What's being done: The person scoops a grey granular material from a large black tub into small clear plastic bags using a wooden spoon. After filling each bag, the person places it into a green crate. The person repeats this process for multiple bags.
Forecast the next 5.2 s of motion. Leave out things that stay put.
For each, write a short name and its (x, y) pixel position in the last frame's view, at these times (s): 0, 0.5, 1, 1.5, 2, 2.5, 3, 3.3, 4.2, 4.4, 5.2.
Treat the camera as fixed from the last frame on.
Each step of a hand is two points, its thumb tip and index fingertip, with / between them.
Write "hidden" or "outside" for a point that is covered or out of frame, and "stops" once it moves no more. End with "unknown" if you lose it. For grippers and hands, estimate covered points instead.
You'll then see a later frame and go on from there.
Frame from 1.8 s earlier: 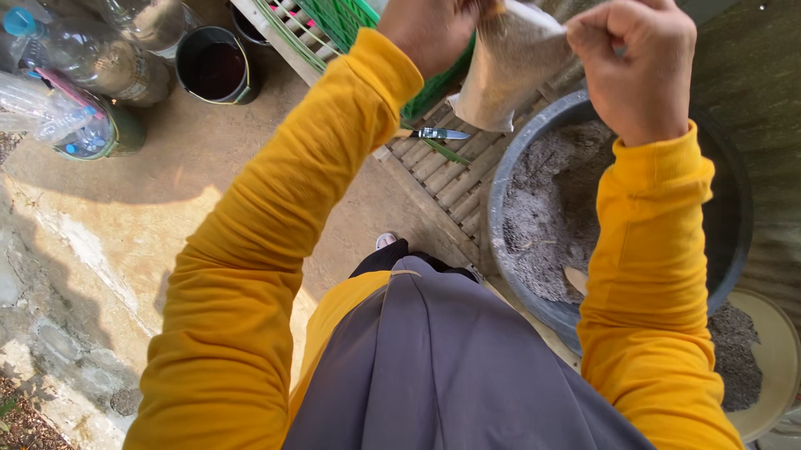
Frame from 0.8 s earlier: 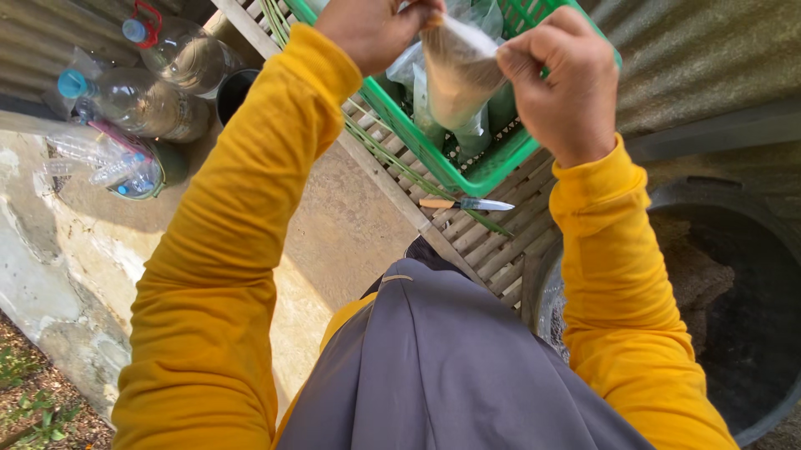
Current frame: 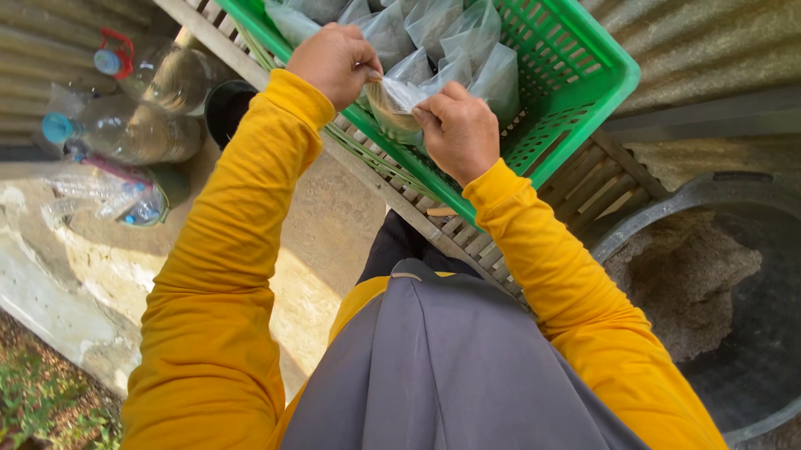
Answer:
filled clear plastic bag: (399, 110) (405, 109) (409, 119) (412, 126) (413, 131) (415, 132) (467, 125) (467, 125) hidden hidden hidden
left hand: (374, 70)/(373, 69) (390, 83)/(388, 79) (387, 95)/(389, 88) (401, 114)/(397, 106) (402, 105)/(404, 101) (401, 118)/(403, 113) (451, 96)/(472, 49) (513, 127)/(541, 83) (534, 359)/(579, 357) (535, 392)/(577, 394) outside
right hand: (415, 111)/(421, 110) (425, 121)/(428, 120) (428, 141)/(426, 139) (430, 137)/(416, 126) (427, 137)/(416, 127) (432, 143)/(417, 132) (500, 123)/(519, 105) (549, 158)/(586, 145) (546, 410)/(572, 429) (539, 442)/outside outside

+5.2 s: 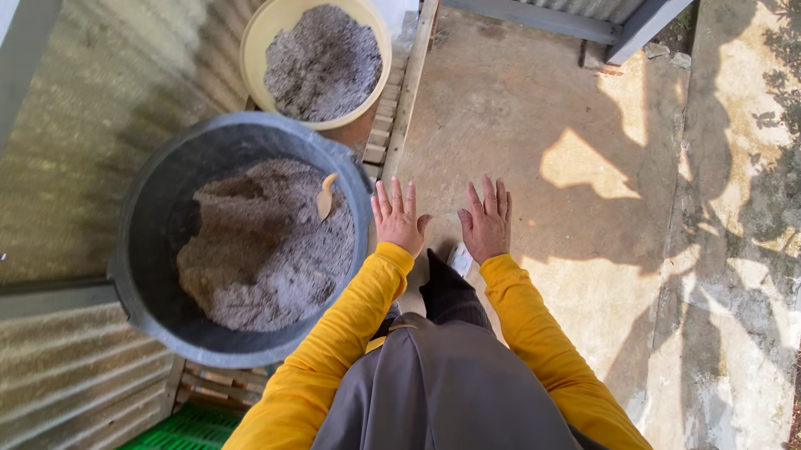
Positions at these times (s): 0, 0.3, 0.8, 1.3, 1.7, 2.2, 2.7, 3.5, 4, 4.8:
small clear plastic bag: (398, 15) (398, 15) (398, 15) (398, 15) (398, 15) (398, 15) outside outside (336, 31) (283, 178)
left hand: (429, 216)/(410, 184) (443, 153)/(421, 124) (451, 63)/(427, 36) (435, 26)/outside (420, 14)/outside outside outside outside (343, 23)/(344, 28) (310, 185)/(312, 189)
right hand: (460, 211)/(469, 184) (472, 143)/(476, 116) (464, 45)/(462, 22) outside outside outside outside outside (354, 4)/outside (309, 183)/(301, 183)

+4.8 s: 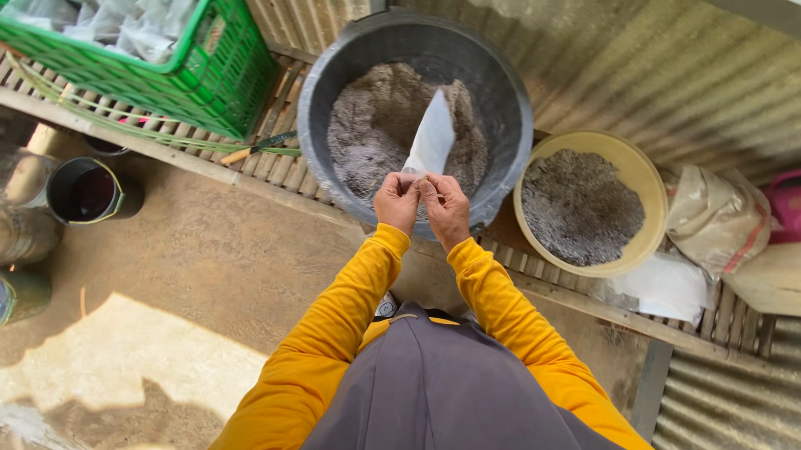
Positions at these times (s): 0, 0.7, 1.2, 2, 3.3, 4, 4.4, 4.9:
small clear plastic bag: (431, 140) (380, 149) (380, 149) (393, 160) (388, 160) (371, 157) (363, 160) (362, 167)
wooden spoon: (431, 192) (431, 192) (431, 192) hidden hidden (438, 187) (423, 86) (409, 134)
left hand: (420, 180)/(415, 180) (378, 158)/(382, 157) (383, 153)/(383, 151) (382, 148)/(379, 152) (371, 151)/(378, 141) (363, 152)/(366, 144) (355, 149)/(357, 140) (353, 154)/(356, 145)
right hand: (422, 184)/(422, 174) (390, 151)/(386, 154) (397, 122)/(391, 124) (393, 139)/(387, 141) (392, 156)/(383, 145) (451, 193)/(450, 190) (439, 94)/(437, 85) (422, 142)/(420, 137)

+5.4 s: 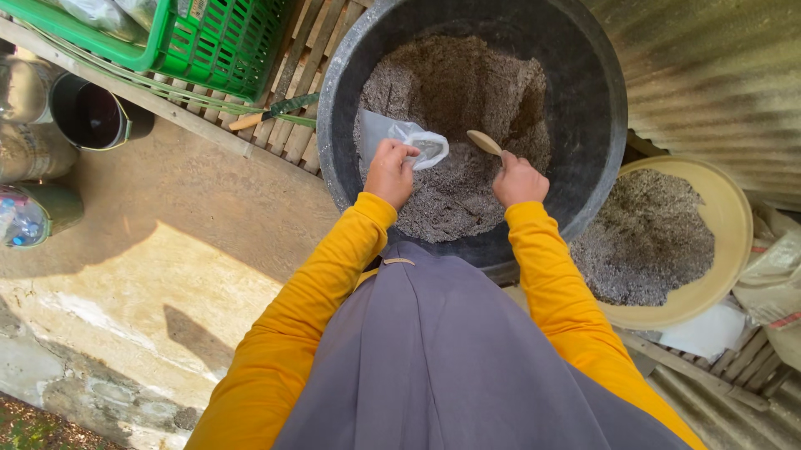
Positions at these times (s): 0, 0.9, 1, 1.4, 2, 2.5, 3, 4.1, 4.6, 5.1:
small clear plastic bag: (403, 141) (397, 155) (405, 152) (401, 156) (419, 158) (429, 159) stops
wooden spoon: (489, 146) (490, 200) (499, 192) (478, 188) (451, 172) (485, 198) (451, 212) (463, 184) (446, 167) (468, 171)
left hand: (407, 163)/(415, 155) (413, 165)/(419, 142) (419, 165)/(427, 141) (438, 175)/(448, 149) (432, 174)/(437, 145) (414, 169)/(417, 137) (406, 174)/(414, 141) (426, 176)/(433, 149) (418, 176)/(419, 146) (411, 172)/(423, 155)
right hand: (501, 173)/(500, 157) (512, 218)/(505, 207) (524, 217)/(516, 203) (499, 206)/(496, 195) (471, 200)/(474, 192) (503, 215)/(502, 200) (463, 226)/(460, 215) (480, 204)/(481, 190) (459, 209)/(467, 186) (484, 204)/(491, 188)

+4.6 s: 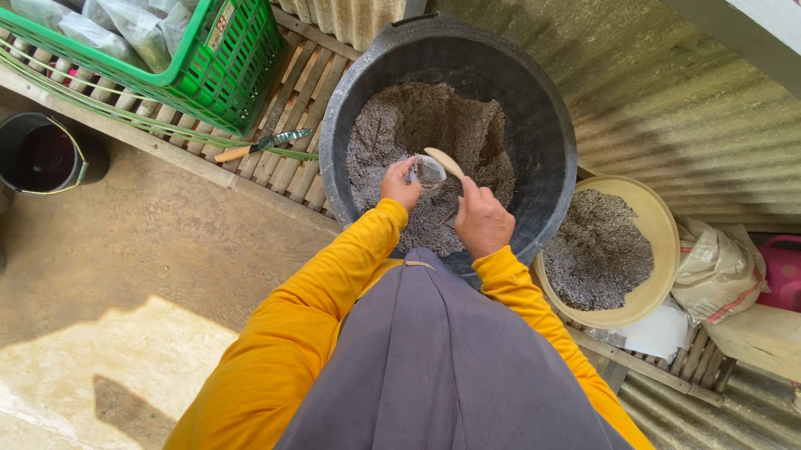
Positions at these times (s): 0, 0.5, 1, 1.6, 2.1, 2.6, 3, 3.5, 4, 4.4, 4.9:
small clear plastic bag: (425, 172) (427, 169) (412, 171) (411, 173) (410, 177) (439, 172) (434, 172) (433, 172) (414, 161) (421, 158) (421, 159)
wooden spoon: (449, 165) (463, 173) (470, 178) (472, 129) (446, 193) (494, 180) (466, 164) (473, 172) (453, 177) (491, 141) (488, 137)
left hand: (415, 184)/(415, 158) (411, 178)/(422, 163) (399, 181)/(404, 161) (400, 180)/(398, 169) (396, 184)/(399, 170) (431, 179)/(432, 157) (430, 181)/(430, 158) (423, 182)/(425, 159) (404, 171)/(409, 146) (413, 170)/(415, 145) (411, 173)/(413, 146)
right hand: (461, 200)/(467, 180) (478, 200)/(483, 188) (481, 196)/(482, 185) (479, 151)/(481, 140) (453, 196)/(449, 191) (511, 200)/(504, 187) (477, 196)/(481, 179) (484, 196)/(487, 183) (472, 202)/(471, 191) (497, 168)/(501, 151) (490, 159)/(490, 146)

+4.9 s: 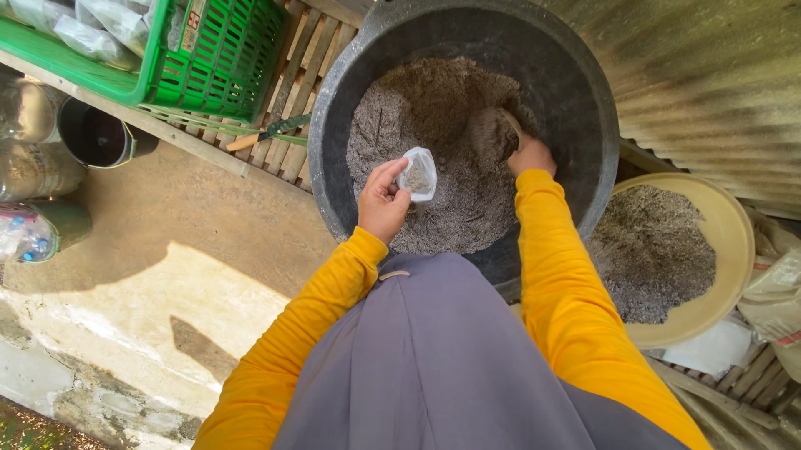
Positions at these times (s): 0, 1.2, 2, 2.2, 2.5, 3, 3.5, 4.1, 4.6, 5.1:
small clear plastic bag: (417, 175) (435, 187) (439, 181) (430, 186) (421, 189) (425, 191) (442, 187) (440, 183) (438, 192) (438, 186)
wooden spoon: (514, 126) (502, 204) (462, 188) (494, 190) (488, 203) (460, 225) (493, 228) (467, 214) (448, 191) (459, 203)
left hand: (404, 191)/(407, 160) (422, 197)/(430, 170) (428, 191)/(430, 165) (415, 195)/(424, 171) (408, 199)/(415, 173) (411, 200)/(420, 174) (431, 194)/(438, 171) (432, 198)/(437, 173) (432, 200)/(440, 178) (429, 198)/(434, 173)
right hand: (515, 153)/(517, 136) (519, 227)/(516, 212) (469, 233)/(482, 209) (502, 214)/(511, 204) (495, 225)/(500, 212) (471, 238)/(471, 230) (515, 243)/(509, 233) (489, 234)/(488, 219) (458, 217)/(462, 216) (472, 222)/(479, 223)

